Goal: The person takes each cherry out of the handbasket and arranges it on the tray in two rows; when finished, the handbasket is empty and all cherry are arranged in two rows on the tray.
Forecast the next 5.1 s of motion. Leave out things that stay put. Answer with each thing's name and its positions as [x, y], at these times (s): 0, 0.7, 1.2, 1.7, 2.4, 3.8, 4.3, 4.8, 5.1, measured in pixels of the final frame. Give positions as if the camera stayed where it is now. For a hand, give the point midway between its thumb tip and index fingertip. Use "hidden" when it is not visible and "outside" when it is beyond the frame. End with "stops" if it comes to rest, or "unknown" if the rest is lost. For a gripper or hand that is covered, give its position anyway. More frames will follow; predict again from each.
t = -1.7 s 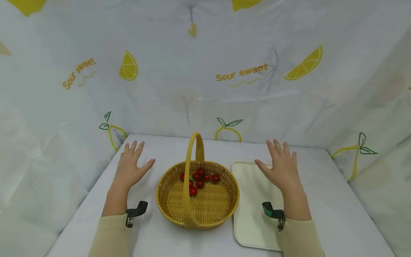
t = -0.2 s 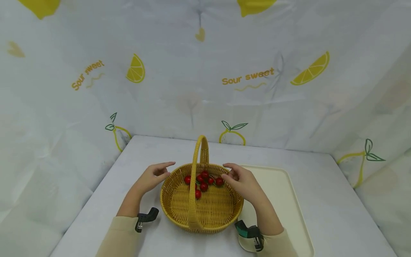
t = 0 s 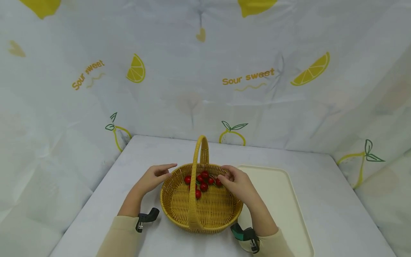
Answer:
dark red cherry: [219, 181] [218, 182] [217, 184] [216, 181] [222, 171] [246, 161] [245, 168] [243, 170] [241, 170]
right hand: [224, 174] [223, 183] [222, 187] [220, 183] [227, 174] [251, 162] [250, 169] stops

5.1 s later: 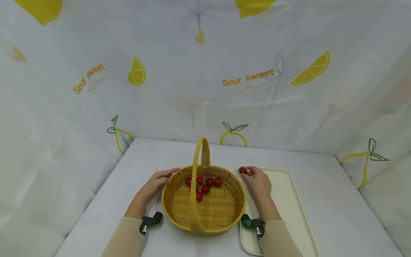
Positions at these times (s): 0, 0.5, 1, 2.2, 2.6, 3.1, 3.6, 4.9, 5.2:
dark red cherry: [209, 182] [209, 182] [209, 182] [209, 182] [209, 182] [209, 182] [206, 182] [204, 182] [216, 174]
right hand: [250, 171] [253, 169] [258, 160] [225, 175] [220, 181] [222, 184] [225, 187] [218, 190] [228, 183]

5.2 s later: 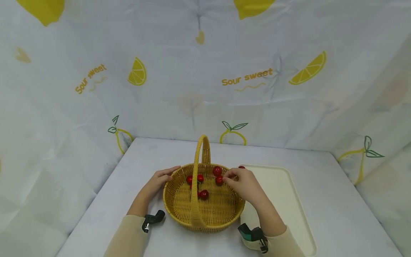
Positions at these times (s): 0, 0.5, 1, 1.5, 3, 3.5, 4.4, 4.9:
dark red cherry: [217, 171] [230, 164] [243, 163] [243, 172] stops
right hand: [228, 181] [243, 172] [257, 169] [256, 177] [252, 164] [236, 168] [223, 180] [221, 189]

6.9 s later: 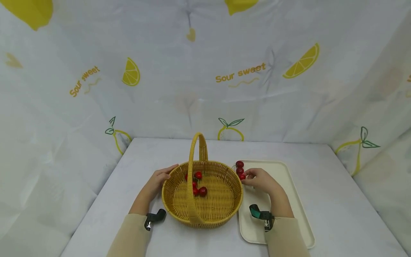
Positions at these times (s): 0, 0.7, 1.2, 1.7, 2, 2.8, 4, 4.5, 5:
dark red cherry: [202, 191] [202, 191] [202, 191] [202, 191] [202, 191] [202, 191] [202, 194] [201, 199] [201, 200]
right hand: [247, 180] [251, 184] [253, 177] [249, 168] [240, 168] [206, 180] [207, 197] [205, 199] [206, 204]

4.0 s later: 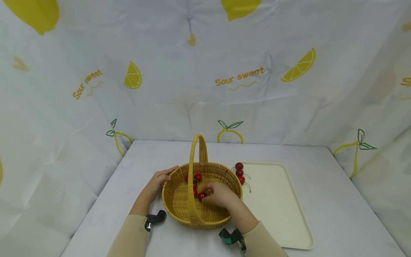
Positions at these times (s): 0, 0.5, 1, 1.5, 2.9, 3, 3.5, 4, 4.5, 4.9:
dark red cherry: [202, 196] [201, 200] [200, 202] [198, 194] [228, 171] [230, 171] [244, 174] [250, 184] [244, 189] [243, 189]
right hand: [206, 198] [205, 200] [206, 205] [202, 198] [234, 174] [235, 173] [249, 175] [255, 186] [247, 192] [247, 191]

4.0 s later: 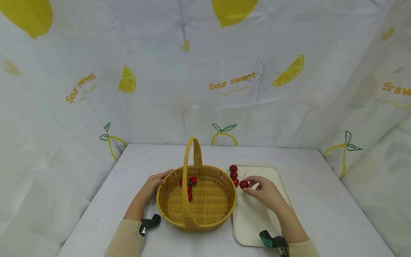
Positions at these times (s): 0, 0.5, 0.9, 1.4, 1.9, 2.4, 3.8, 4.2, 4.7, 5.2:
dark red cherry: [244, 185] [238, 191] stops
right hand: [249, 187] [241, 193] [241, 192] [241, 193] [245, 186] [243, 174] [194, 165] [192, 175] [196, 183] [196, 181]

